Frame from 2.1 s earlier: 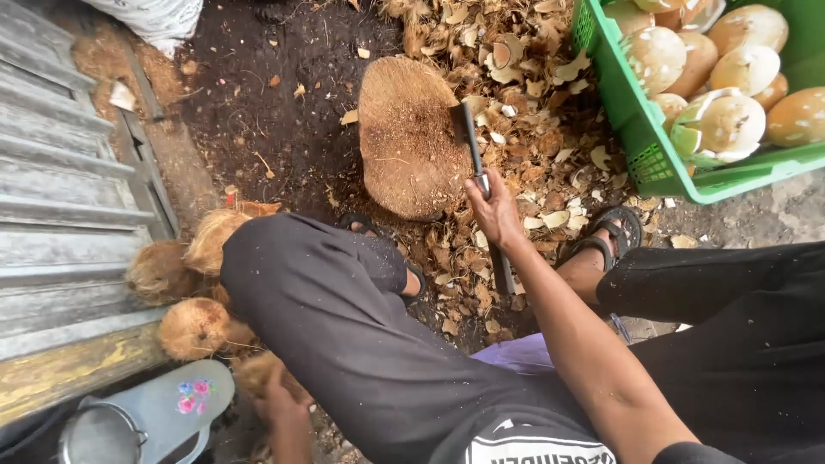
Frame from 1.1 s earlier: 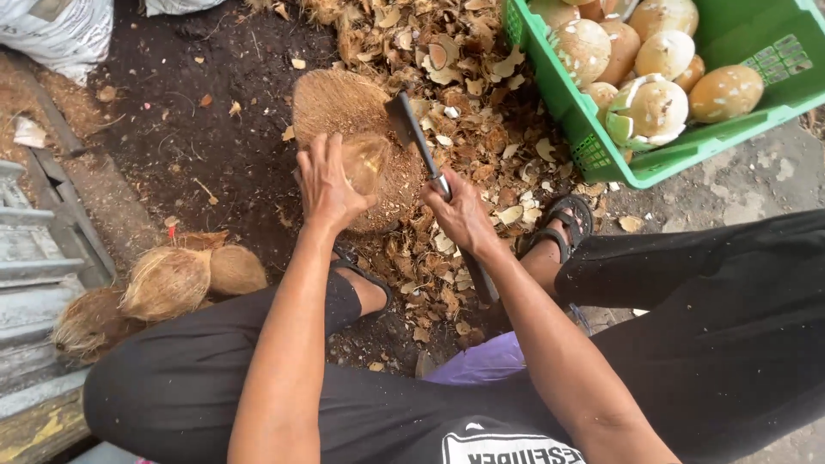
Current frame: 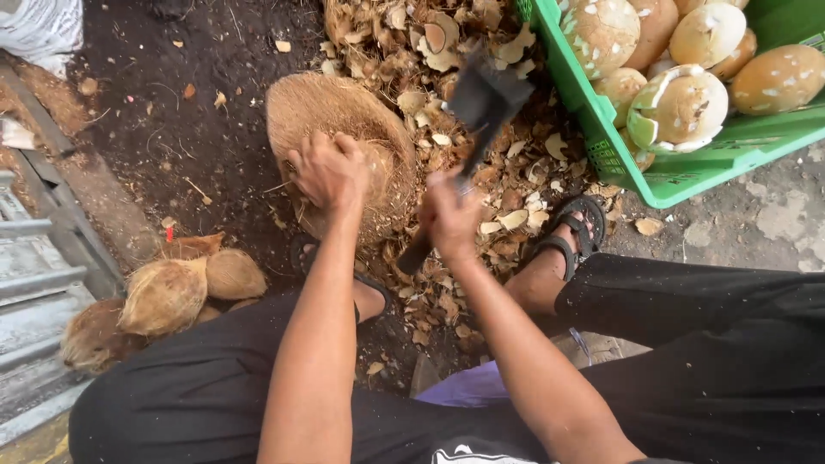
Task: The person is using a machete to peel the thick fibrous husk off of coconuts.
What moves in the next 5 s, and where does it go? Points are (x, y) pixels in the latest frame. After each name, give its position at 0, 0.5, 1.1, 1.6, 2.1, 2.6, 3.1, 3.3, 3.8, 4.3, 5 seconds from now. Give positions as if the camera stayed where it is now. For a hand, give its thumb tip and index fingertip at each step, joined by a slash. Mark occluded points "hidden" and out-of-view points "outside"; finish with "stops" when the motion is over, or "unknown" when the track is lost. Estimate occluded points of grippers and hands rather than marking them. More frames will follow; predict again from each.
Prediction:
machete with dark blade and wooden handle: (464, 174) (421, 219) (417, 241) (441, 224) (431, 230) (423, 235) (425, 193) (416, 231) (464, 203) (429, 219) (429, 219)
brown fibrous coconut: (351, 173) (349, 183) (338, 186) (367, 187) (360, 185) (348, 192) (336, 199) (335, 203) (338, 203) (337, 211) (335, 200)
left hand: (338, 142)/(334, 146) (350, 153)/(348, 157) (345, 179)/(314, 154) (361, 163)/(350, 155) (361, 162)/(353, 157) (352, 165)/(331, 162) (327, 169)/(313, 171) (334, 175)/(318, 171) (331, 179)/(314, 171) (350, 191)/(276, 185) (367, 212)/(313, 167)
right hand: (432, 174)/(428, 208) (395, 231)/(413, 242) (402, 254)/(410, 271) (433, 215)/(433, 240) (414, 236)/(418, 246) (411, 249)/(422, 262) (398, 197)/(404, 230) (398, 237)/(406, 255) (444, 195)/(452, 213) (366, 205)/(371, 189) (404, 269)/(398, 244)

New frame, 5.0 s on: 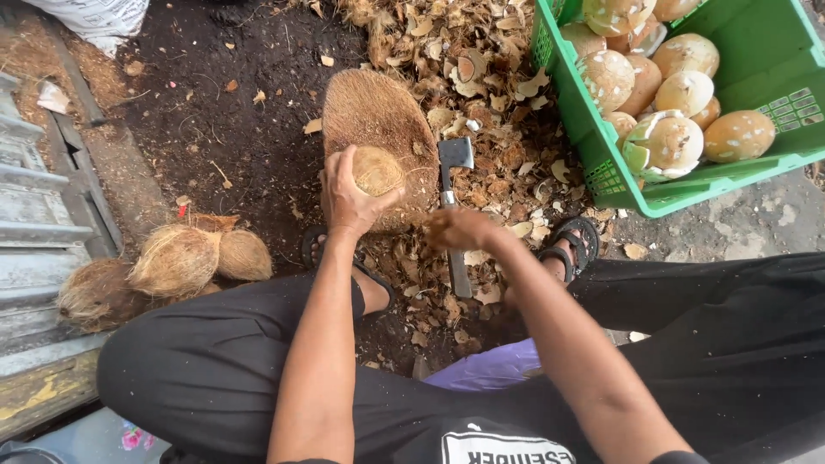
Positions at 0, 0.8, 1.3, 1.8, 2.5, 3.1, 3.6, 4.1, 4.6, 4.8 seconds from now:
machete with dark blade and wooden handle: (450, 209) (450, 209) (450, 209) (462, 202) (451, 207) (482, 159) (432, 220) (444, 199) (437, 218) (464, 165)
brown fibrous coconut: (370, 177) (364, 175) (375, 172) (373, 174) (379, 163) (379, 164) (361, 189) (364, 187) stops
left hand: (398, 190)/(355, 145) (409, 189)/(350, 145) (404, 172)/(361, 140) (376, 148)/(363, 144) (376, 132)/(378, 152) (376, 144)/(374, 149) (348, 148)/(351, 150) (363, 153)/(355, 155) stops
right hand: (423, 249)/(416, 229) (504, 173)/(503, 163) (448, 215)/(466, 198) (451, 230)/(465, 208) (434, 216)/(437, 218) (458, 180)/(456, 200) (411, 225)/(420, 234) (427, 204)/(430, 224) (418, 223)/(426, 236) (436, 180)/(442, 204)

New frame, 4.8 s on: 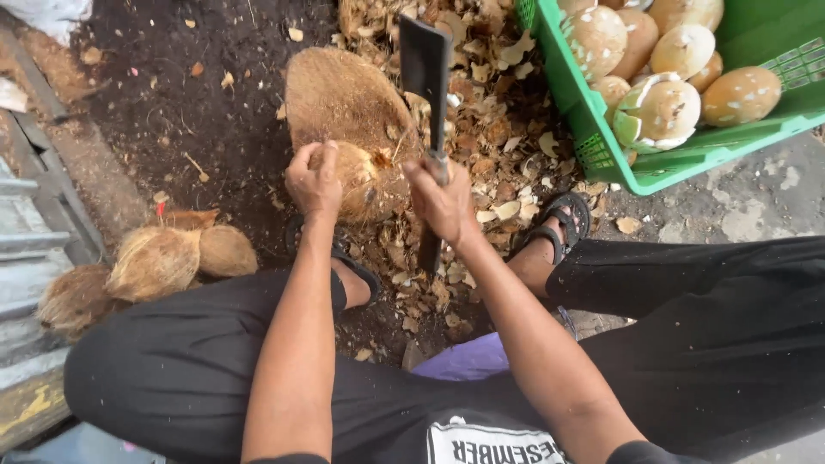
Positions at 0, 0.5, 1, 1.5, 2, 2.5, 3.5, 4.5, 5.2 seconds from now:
machete with dark blade and wooden handle: (434, 152) (446, 159) (456, 179) (456, 179) (456, 179) (456, 179) (449, 177) (467, 158) (461, 143)
left hand: (335, 147)/(328, 149) (331, 148)/(326, 153) (326, 145)/(324, 152) (349, 143)/(340, 150) (338, 137)/(333, 148) (331, 140)/(332, 153) (327, 138)/(333, 147) (342, 131)/(342, 149) (337, 131)/(340, 148)
right hand: (404, 170)/(412, 196) (423, 168)/(427, 179) (389, 182)/(374, 168) (412, 202)/(403, 198) (425, 306)/(420, 304) unknown

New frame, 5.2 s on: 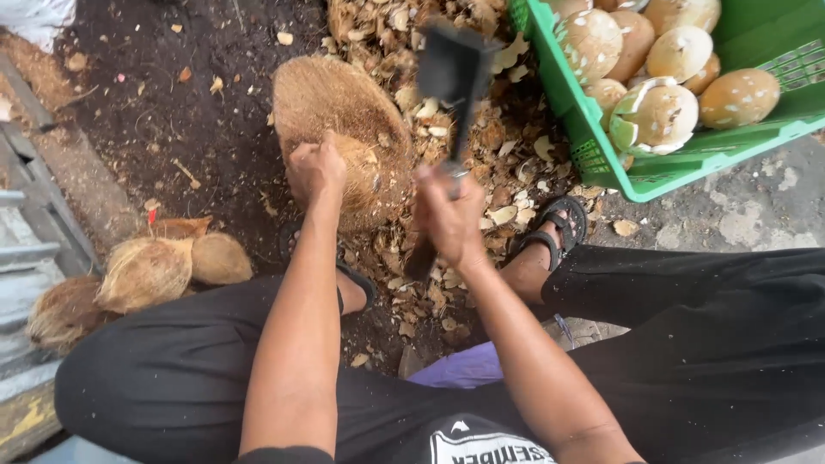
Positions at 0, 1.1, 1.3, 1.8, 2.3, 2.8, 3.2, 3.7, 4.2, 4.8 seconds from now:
machete with dark blade and wooden handle: (455, 155) (418, 208) (435, 185) (439, 182) (422, 215) (430, 187) (421, 222) (405, 222) (420, 209) (443, 183)
brown fibrous coconut: (342, 174) (350, 176) (349, 182) (347, 173) (349, 181) (349, 179) (348, 190) (335, 190) (350, 177) (354, 182)
left hand: (328, 139)/(332, 157) (339, 139)/(334, 153) (340, 145)/(335, 159) (337, 137)/(336, 154) (338, 141)/(338, 157) (347, 142)/(343, 153) (336, 136)/(332, 152) (332, 153)/(315, 159) (347, 136)/(346, 153) (345, 134)/(347, 147)
right hand: (417, 179)/(413, 209) (403, 207)/(406, 222) (409, 192)/(412, 210) (415, 193)/(412, 221) (399, 208)/(403, 232) (411, 187)/(411, 214) (406, 221)/(407, 232) (388, 228)/(394, 242) (403, 209)/(407, 229) (417, 183)/(415, 203)

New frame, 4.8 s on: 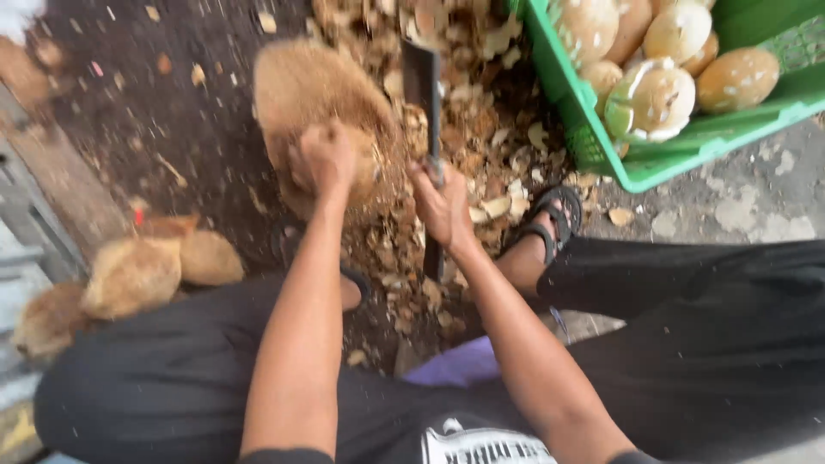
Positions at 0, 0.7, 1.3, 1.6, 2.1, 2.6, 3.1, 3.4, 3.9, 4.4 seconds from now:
machete with dark blade and wooden handle: (433, 165) (408, 175) (420, 174) (425, 174) (427, 165) (414, 177) (418, 173) (413, 204) (397, 213) (422, 172)
brown fibrous coconut: (342, 164) (339, 156) (345, 176) (342, 157) (342, 156) (340, 154) (347, 160) (333, 172) (324, 189) (338, 166)
left hand: (330, 114)/(334, 127) (335, 119)/(328, 135) (370, 150)/(318, 141) (369, 161)/(322, 120) (338, 120)/(332, 126) (333, 120)/(329, 124) (336, 118)/(332, 127) (332, 142)/(315, 134) (319, 156)/(298, 156) (333, 125)/(329, 141)
right hand: (407, 164)/(405, 185) (392, 185)/(400, 204) (403, 175)/(410, 193) (403, 171)/(410, 189) (405, 168)/(413, 194) (397, 180)/(405, 201) (404, 176)/(408, 196) (397, 208)/(404, 220) (383, 215)/(387, 228) (400, 176)/(403, 203)

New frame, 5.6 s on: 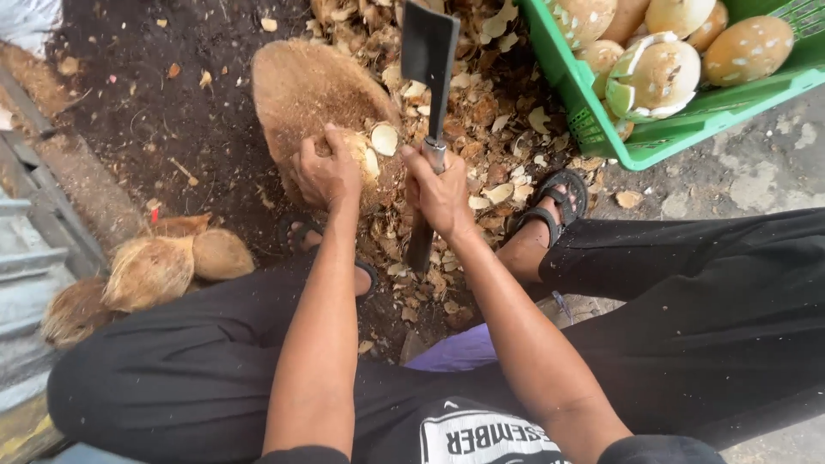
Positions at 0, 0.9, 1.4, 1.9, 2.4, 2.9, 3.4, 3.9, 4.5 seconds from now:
machete with dark blade and wooden handle: (434, 142) (419, 151) (436, 142) (420, 183) (431, 202) (435, 189) (433, 201) (417, 197) (418, 205)
left hand: (327, 125)/(328, 141) (335, 123)/(329, 139) (335, 124)/(331, 139) (348, 126)/(323, 140) (347, 143)/(331, 152) (352, 136)/(333, 145) (346, 143)/(323, 147) (358, 138)/(329, 148) (379, 143)/(357, 133)
right hand: (405, 146)/(407, 181) (394, 164)/(399, 197) (401, 148)/(405, 183) (398, 180)/(409, 184) (416, 202)/(421, 206) (424, 192)/(431, 198) (417, 209)/(424, 208) (402, 209)/(409, 211) (403, 209)/(403, 214)

